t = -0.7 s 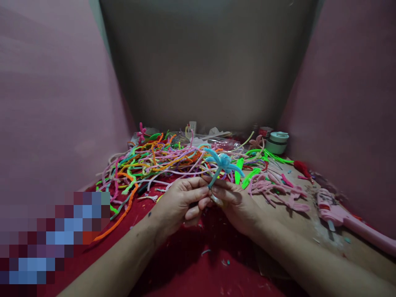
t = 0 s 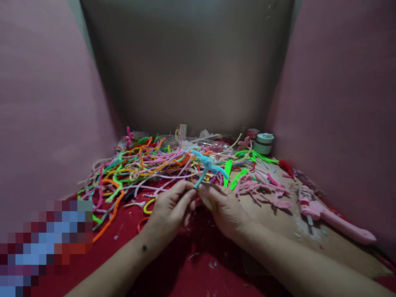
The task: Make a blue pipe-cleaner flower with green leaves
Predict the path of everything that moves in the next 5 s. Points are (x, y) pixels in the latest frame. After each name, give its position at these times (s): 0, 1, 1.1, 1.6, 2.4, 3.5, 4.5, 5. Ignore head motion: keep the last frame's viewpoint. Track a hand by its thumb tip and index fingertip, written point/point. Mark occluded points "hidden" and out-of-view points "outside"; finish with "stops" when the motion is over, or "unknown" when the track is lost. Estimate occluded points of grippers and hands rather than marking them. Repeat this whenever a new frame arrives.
blue pipe-cleaner flower: (207, 166) (210, 171) (214, 168) (216, 176) (213, 176) (209, 169) (212, 169) (213, 171)
left hand: (197, 193)/(198, 199) (201, 191)/(201, 204) (204, 190)/(203, 200) (196, 197)/(200, 206) (197, 199)/(201, 199) (198, 194)/(199, 199) stops
right hand: (200, 189)/(195, 188) (202, 191)/(197, 190) (204, 189)/(199, 189) (199, 192)/(200, 194) (201, 190)/(203, 196) (200, 195)/(196, 195) (199, 193)/(195, 186) (199, 192)/(194, 185)

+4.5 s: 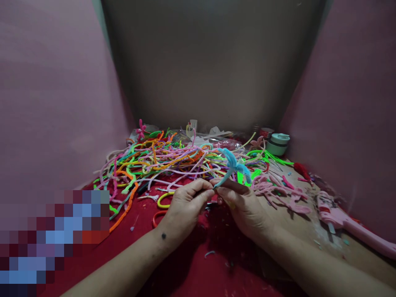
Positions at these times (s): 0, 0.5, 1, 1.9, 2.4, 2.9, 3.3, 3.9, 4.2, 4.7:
blue pipe-cleaner flower: (233, 167) (233, 169) (238, 171) (237, 167) (236, 166) (241, 169) (242, 164) (242, 168) stops
left hand: (216, 191)/(216, 197) (217, 192)/(213, 201) (213, 194)/(216, 197) (215, 192)/(219, 202) (218, 194)/(223, 207) (216, 195)/(216, 206) (220, 197)/(224, 210) (218, 192)/(218, 203) (221, 202)/(221, 211) (223, 200)/(219, 203)

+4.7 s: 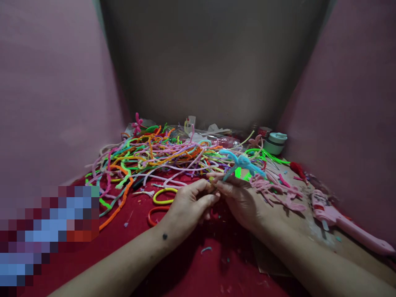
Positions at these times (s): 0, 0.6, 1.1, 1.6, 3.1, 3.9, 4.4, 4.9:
blue pipe-cleaner flower: (239, 163) (236, 162) (238, 160) (238, 161) (238, 157) (238, 156) (239, 156) (236, 153)
small yellowish tape roll: (213, 180) (214, 180) (214, 181) hidden hidden (222, 195) stops
left hand: (221, 197)/(217, 199) (217, 193)/(218, 199) (219, 195)/(223, 200) (216, 188)/(216, 195) (220, 194)/(222, 201) (216, 192)/(218, 197) (214, 195)/(221, 202) (218, 190)/(221, 191)

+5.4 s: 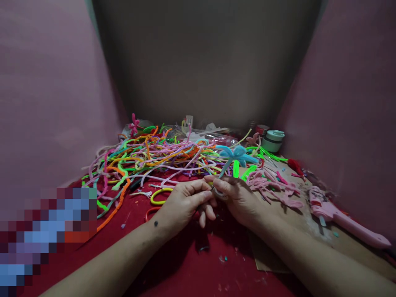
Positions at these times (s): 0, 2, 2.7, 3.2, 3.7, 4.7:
small yellowish tape roll: (219, 192) (219, 188) (217, 189) (217, 190) (213, 185) (213, 188)
left hand: (215, 193)/(215, 201) (213, 183)/(209, 190) (215, 191)/(211, 198) (215, 191)/(215, 198) (207, 188)/(211, 196) (212, 189)/(214, 198)

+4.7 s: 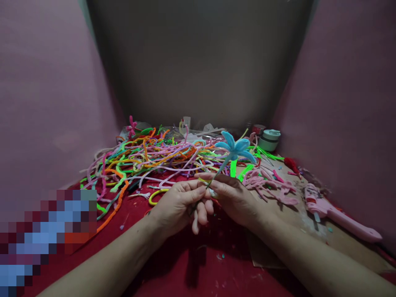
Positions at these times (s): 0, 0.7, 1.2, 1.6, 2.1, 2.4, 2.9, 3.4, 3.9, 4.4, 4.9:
blue pipe-cleaner flower: (234, 151) (302, 107) (307, 117) (294, 121) (295, 123) (282, 127) (261, 138) (250, 139) (252, 134) (245, 129) (245, 131)
green pipe-cleaner leaf: (233, 168) (233, 168) (233, 168) (254, 167) (250, 148) (229, 114) (265, 133) (245, 143) (241, 135) (245, 137) (248, 137)
small yellowish tape roll: (209, 187) (249, 154) (262, 147) (257, 149) (256, 151) (248, 157) hidden hidden hidden hidden hidden
left hand: (208, 189)/(210, 197) (204, 176)/(206, 182) (239, 181)/(234, 179) (235, 180)/(231, 180) (237, 167)/(228, 171) (223, 146)/(218, 150) (236, 162)/(227, 161) (225, 171)/(225, 172) (231, 165)/(233, 171) (231, 168)/(234, 170) (234, 164)/(231, 170)
right hand: (211, 185)/(201, 177) (257, 150)/(253, 148) (263, 141)/(259, 139) (259, 143)/(254, 142) (262, 143)/(257, 142) (251, 149)/(244, 147) (233, 164)/(230, 167) (233, 163)/(228, 163) (233, 162)/(228, 158) (233, 164)/(231, 157) (234, 163)/(228, 161)

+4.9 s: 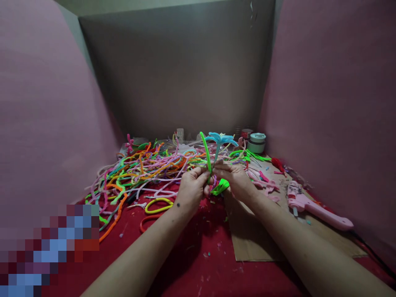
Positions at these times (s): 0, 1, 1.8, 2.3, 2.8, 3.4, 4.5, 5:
green pipe-cleaner leaf: (207, 152) (210, 153) (213, 155) (205, 153) (205, 153) (208, 156) (210, 158) (210, 159)
left hand: (214, 171)/(213, 176) (214, 169)/(211, 180) (207, 178)/(209, 181) (207, 177)/(204, 186) (206, 177)/(200, 182) (207, 177)/(203, 181) (207, 178)/(205, 181) (207, 179)/(208, 179)
right hand: (213, 170)/(209, 168) (213, 174)/(209, 167) (210, 171)/(206, 171) (207, 179)/(199, 173) (205, 177)/(204, 177) (206, 177)/(206, 176) (205, 177)/(204, 174) (205, 179)/(201, 173)

